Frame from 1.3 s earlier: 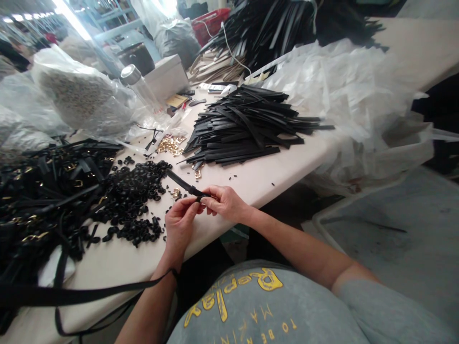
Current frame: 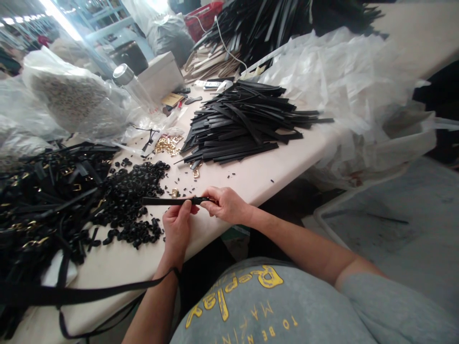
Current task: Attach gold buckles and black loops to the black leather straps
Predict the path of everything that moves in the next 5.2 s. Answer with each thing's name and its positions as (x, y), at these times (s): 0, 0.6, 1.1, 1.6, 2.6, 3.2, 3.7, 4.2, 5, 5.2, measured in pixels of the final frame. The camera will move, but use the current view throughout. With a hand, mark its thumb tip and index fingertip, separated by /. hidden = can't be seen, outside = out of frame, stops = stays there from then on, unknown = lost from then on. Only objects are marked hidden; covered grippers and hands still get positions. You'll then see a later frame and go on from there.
black leather strap with gold buckle: (178, 202) (180, 201) (138, 207) outside hidden hidden hidden hidden hidden hidden
black leather strap: hidden hidden hidden hidden (252, 156) (190, 214) (191, 228) (194, 228) (205, 227) (205, 227)
left hand: (189, 201)/(190, 203) (197, 203)/(195, 201) (142, 204)/(148, 206) outside (153, 240)/(153, 235) (159, 228)/(158, 213) (166, 232)/(165, 227) (170, 235)/(171, 220) (193, 240)/(197, 237) (190, 240)/(196, 238)
right hand: (202, 205)/(202, 205) (203, 204)/(203, 206) (205, 196)/(204, 190) (204, 202)/(202, 200) (236, 160)/(234, 156) (203, 212)/(212, 223) (195, 238)/(194, 229) (186, 232)/(188, 233) (207, 230)/(201, 218) (204, 233)/(198, 224)

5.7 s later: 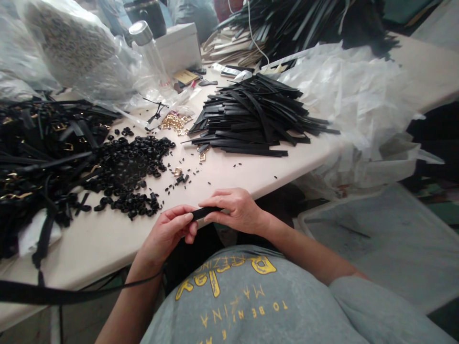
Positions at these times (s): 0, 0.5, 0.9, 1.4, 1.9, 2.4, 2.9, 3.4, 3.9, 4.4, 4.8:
black leather strap: (208, 211) (203, 213) (205, 215) (204, 213) (204, 211) (203, 209) (212, 199) (212, 199) (209, 193) (193, 195) (193, 220)
small black loop: hidden hidden hidden hidden hidden hidden (150, 197) (181, 176) (176, 192) (180, 195) (186, 223)
left hand: (194, 215)/(198, 216) (195, 215)/(197, 214) (201, 220)/(205, 215) (175, 205)/(168, 197) (189, 211)/(185, 199) (169, 207)/(170, 200) (147, 197)/(150, 196) (180, 180)/(181, 179) (177, 193)/(176, 198) (177, 195)/(176, 200) (181, 226)/(185, 218)
right hand: (204, 219)/(199, 208) (203, 217)/(210, 217) (204, 219)/(210, 220) (204, 218)/(208, 221) (197, 217)/(195, 208) (201, 212)/(206, 214) (208, 201)/(213, 205) (208, 202)/(211, 203) (204, 196)/(208, 199) (188, 198)/(196, 200) (191, 226)/(196, 222)

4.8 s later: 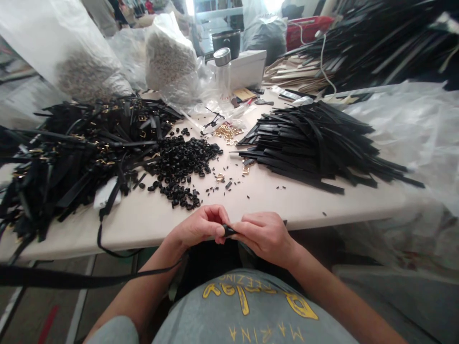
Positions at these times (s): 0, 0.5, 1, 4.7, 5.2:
black leather strap: (235, 230) (232, 224) (229, 229) hidden (248, 199)
small black loop: (227, 230) (225, 220) (223, 229) hidden hidden
left hand: (226, 233)/(225, 225) (227, 223)/(222, 221) (226, 233)/(222, 228) unknown
right hand: (234, 236)/(234, 233) (230, 225)/(235, 229) (225, 231)/(235, 236) unknown

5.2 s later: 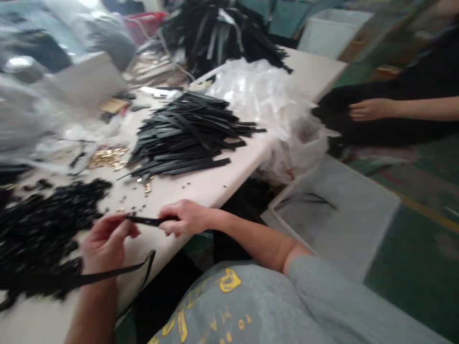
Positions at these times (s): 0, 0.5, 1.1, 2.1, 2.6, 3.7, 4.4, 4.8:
black leather strap: (148, 221) (142, 233) (115, 247) (184, 189) (183, 194) (158, 205) (154, 226) (170, 243)
gold buckle: hidden (118, 214) (118, 214) (118, 214) (119, 212) (137, 206) (127, 218) (128, 223)
left hand: (140, 211)/(138, 210) (121, 239)/(123, 246) (104, 248)/(112, 251) (102, 219)/(103, 218) (120, 214)/(117, 218) (129, 208)/(130, 208) (112, 221)/(116, 222) (111, 234)/(113, 232)
right hand: (164, 233)/(163, 234) (136, 241)/(135, 231) (108, 252)/(109, 250) (181, 192)/(183, 195) (180, 196)/(181, 197) (153, 211)/(155, 212) (133, 227)/(146, 229) (134, 229)/(137, 234)

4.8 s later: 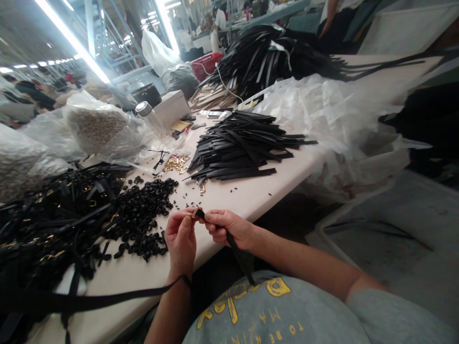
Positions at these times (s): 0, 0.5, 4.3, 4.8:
black leather strap: (228, 235) (212, 215) hidden hidden
left hand: (189, 218)/(188, 217) (199, 217)/(200, 213) unknown

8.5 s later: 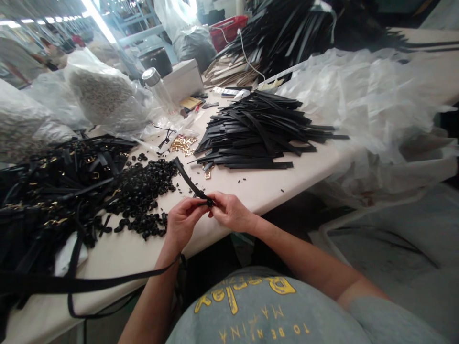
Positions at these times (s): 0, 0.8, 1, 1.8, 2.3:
black leather strap: (193, 185) (189, 196) (189, 199) (190, 209) (181, 203)
small black loop: (206, 203) (199, 203) (199, 206) (198, 211) hidden
left hand: (207, 208)/(205, 203) (198, 200)/(201, 200) (198, 203)/(202, 203) (194, 204)/(200, 207) (205, 205)/(209, 200)
right hand: (211, 210)/(202, 206) (210, 209)/(209, 213) stops

